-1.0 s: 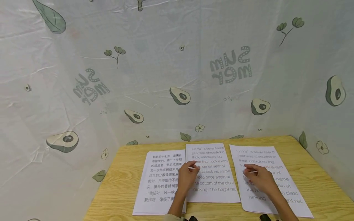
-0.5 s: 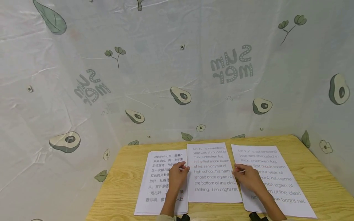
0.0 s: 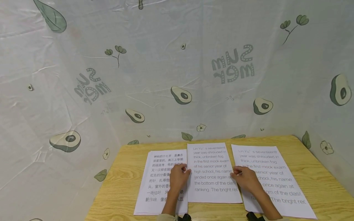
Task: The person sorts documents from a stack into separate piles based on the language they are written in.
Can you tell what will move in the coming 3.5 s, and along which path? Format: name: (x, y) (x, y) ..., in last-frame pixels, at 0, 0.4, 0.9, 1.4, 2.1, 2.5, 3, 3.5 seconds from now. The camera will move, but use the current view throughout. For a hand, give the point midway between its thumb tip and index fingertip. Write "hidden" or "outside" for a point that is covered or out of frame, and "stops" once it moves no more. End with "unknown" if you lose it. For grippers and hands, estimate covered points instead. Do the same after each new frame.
white sheet with English text: (212, 172) (212, 172) (212, 171) (217, 169) (234, 170) (247, 170) (263, 175) (269, 178)
left hand: (192, 168) (192, 168) (193, 167) (196, 164) (212, 163) (223, 164) (236, 168) (244, 170)
right hand: (235, 170) (234, 170) (235, 168) (240, 166) (260, 167) (275, 169) (291, 173) (296, 174)

